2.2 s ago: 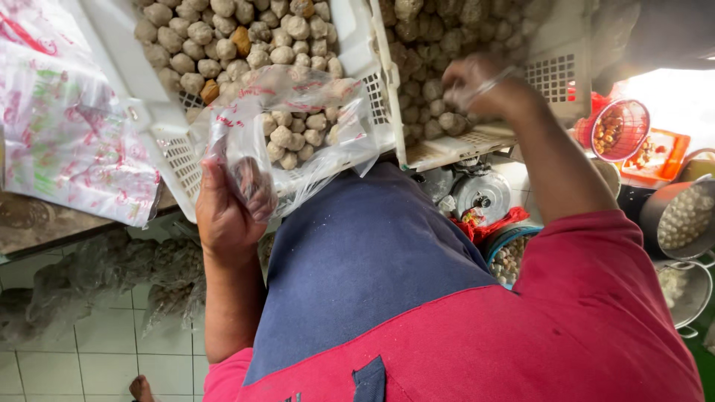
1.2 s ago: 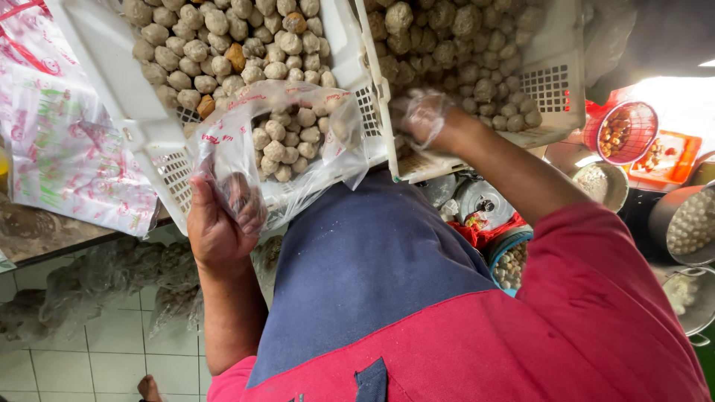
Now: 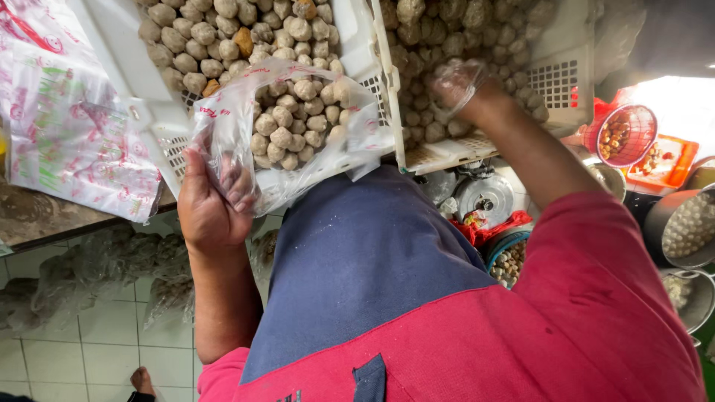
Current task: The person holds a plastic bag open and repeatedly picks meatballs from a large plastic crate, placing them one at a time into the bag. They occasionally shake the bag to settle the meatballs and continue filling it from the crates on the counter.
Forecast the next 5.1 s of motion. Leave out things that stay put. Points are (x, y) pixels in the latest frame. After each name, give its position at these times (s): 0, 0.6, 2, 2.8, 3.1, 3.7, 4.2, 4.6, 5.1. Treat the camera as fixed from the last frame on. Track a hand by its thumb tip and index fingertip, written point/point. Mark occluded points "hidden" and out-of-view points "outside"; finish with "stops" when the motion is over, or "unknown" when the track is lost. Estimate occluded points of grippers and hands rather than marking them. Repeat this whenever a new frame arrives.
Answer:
clear plastic bag with red print: (286, 130) (282, 129) (286, 132) (277, 132) (291, 134) (289, 131) (262, 132) (286, 133) (285, 130)
left hand: (180, 151)/(207, 119) (179, 154)/(207, 121) (183, 154)/(213, 119) (182, 155)/(213, 123) (184, 157)/(212, 124) (196, 143)/(224, 111) (186, 131)/(211, 99) (177, 158)/(204, 122) (178, 157)/(202, 120)
right hand: (453, 99)/(450, 89) (427, 103)/(430, 96) (417, 124)/(404, 108) (298, 165)/(292, 138) (407, 96)/(405, 94) (421, 107)/(418, 101) (298, 135)/(277, 103) (453, 85)/(452, 72) (437, 115)/(436, 107)

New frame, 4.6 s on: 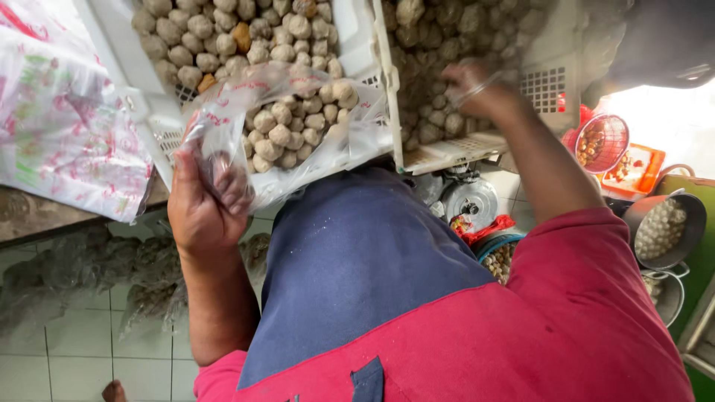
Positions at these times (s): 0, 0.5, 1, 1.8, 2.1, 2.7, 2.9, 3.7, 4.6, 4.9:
clear plastic bag with red print: (284, 130) (283, 127) (249, 124) (285, 128) (285, 127) (277, 130) (279, 128) (270, 130) (284, 125) (274, 126)
left hand: (173, 152)/(201, 117) (174, 151)/(198, 115) (169, 125)/(180, 80) (177, 146)/(205, 114) (179, 142)/(207, 106) (169, 150)/(194, 112) (168, 152)/(189, 113) (151, 159)/(173, 128) (183, 141)/(203, 101) (179, 140)/(195, 100)
right hand: (444, 89)/(442, 77) (428, 118)/(427, 111) (257, 125)/(237, 105) (412, 131)/(412, 113) (426, 130)/(426, 116) (322, 138)/(310, 122) (414, 87)/(415, 81) (422, 115)/(416, 95) (401, 119)/(400, 116) (390, 84)/(384, 70)

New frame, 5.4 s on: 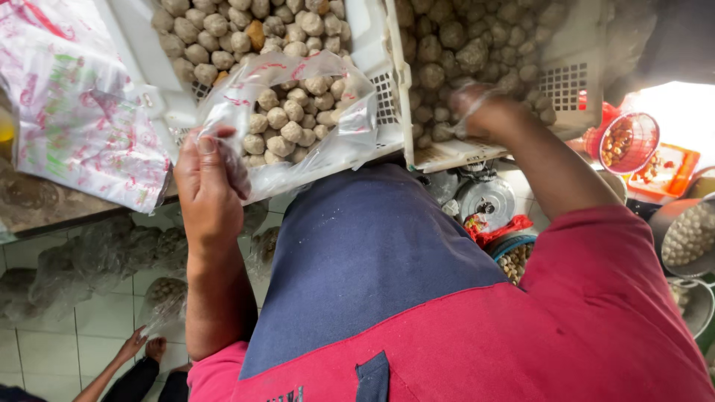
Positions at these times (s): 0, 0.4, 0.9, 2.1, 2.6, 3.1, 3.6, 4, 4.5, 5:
left hand: (208, 137)/(230, 127) (213, 133)/(232, 103) (221, 139)/(239, 131) (230, 157)/(206, 111) (246, 158)/(226, 101) (249, 159)/(230, 103) (236, 170)/(210, 117) (232, 170)/(211, 125) (247, 158)/(228, 107) (240, 172)/(222, 122)
right hand: (466, 119)/(464, 110) (364, 116)/(337, 89) (427, 128)/(412, 122) (434, 125)/(417, 99) (402, 92)/(398, 83) (258, 123)/(249, 94) (347, 127)/(326, 106) (451, 105)/(445, 99) (418, 110)/(416, 107) (430, 87)/(426, 81)

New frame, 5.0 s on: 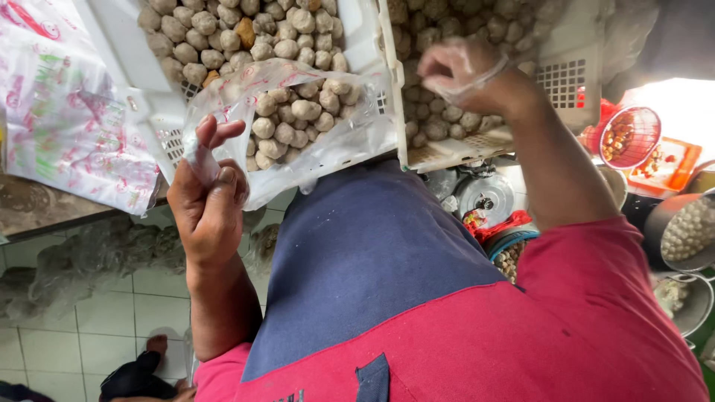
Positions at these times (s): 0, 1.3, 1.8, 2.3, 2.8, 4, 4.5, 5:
clear plastic bag with red print: (293, 123) (275, 124) (285, 124) (275, 126) (294, 125) (253, 133) (281, 127) (287, 126)
left hand: (230, 175)/(210, 125) (245, 157)/(231, 100) (239, 168)/(218, 118) (251, 157)/(241, 103) (241, 171)/(225, 127) (237, 154)/(228, 97) (224, 176)/(207, 133) (228, 176)/(209, 131)
right hand: (427, 85)/(422, 78) (350, 113)/(318, 90) (435, 117)/(439, 111) (396, 119)/(383, 95) (443, 91)/(441, 69) (435, 82)/(419, 77) (428, 82)/(423, 72) (413, 112)/(407, 96)

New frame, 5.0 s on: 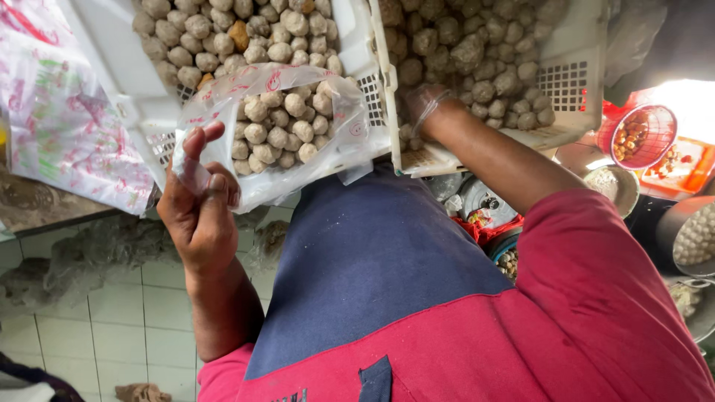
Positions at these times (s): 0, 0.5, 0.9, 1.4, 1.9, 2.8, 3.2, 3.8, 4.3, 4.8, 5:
clear plastic bag with red print: (277, 130) (277, 131) (271, 126) (282, 128) (275, 130) (269, 124) (258, 124) (281, 126) (270, 126) (263, 130) (275, 123)
left hand: (219, 180)/(197, 136) (222, 175)/(200, 131) (240, 168)/(228, 116) (221, 180)/(201, 135) (214, 188)/(183, 147) (220, 163)/(208, 110) (234, 151)/(229, 103) (217, 171)/(206, 127) (223, 171)/(210, 120) (232, 165)/(224, 118) (230, 165)/(225, 121)
right hand: (414, 112)/(408, 95) (425, 118)/(427, 105) (333, 137)/(330, 131) (459, 71)/(478, 10) (485, 76)/(488, 86) (467, 76)/(470, 68) (407, 75)/(404, 62) (493, 67)/(494, 59) (481, 79)/(480, 73) (422, 106)/(403, 97) (283, 143)/(269, 104)

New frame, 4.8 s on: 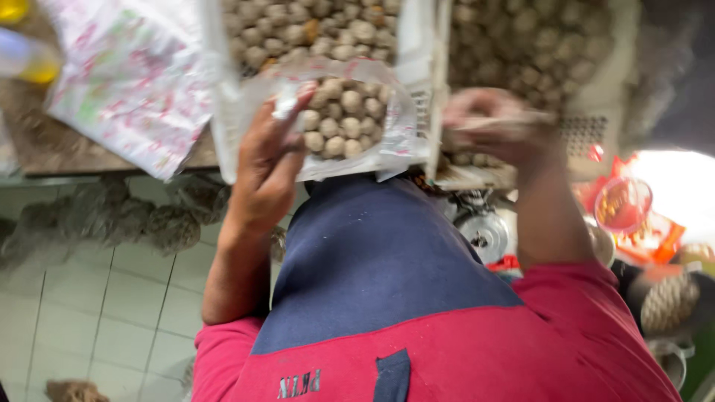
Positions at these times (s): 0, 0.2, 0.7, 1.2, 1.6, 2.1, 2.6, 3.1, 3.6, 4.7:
clear plastic bag with red print: (335, 118) (343, 115) (339, 119) (341, 117) (339, 114) (337, 120) (337, 118) (346, 122) (333, 121) (350, 117)
left hand: (296, 144)/(306, 99) (292, 145)/(305, 102) (278, 146)/(285, 111) (285, 148)/(291, 104) (285, 143)/(289, 98) (279, 148)/(283, 105) (289, 152)/(292, 104) (277, 152)/(279, 107) (277, 152)/(280, 109) (277, 153)/(282, 104)
right hand: (470, 129)/(453, 119) (339, 136)/(334, 99) (514, 126)/(519, 90) (502, 117)/(499, 114) (357, 131)/(351, 90) (498, 133)/(491, 113) (440, 128)/(425, 112) (496, 105)/(499, 83) (496, 122)/(501, 114) (438, 104)/(438, 101)

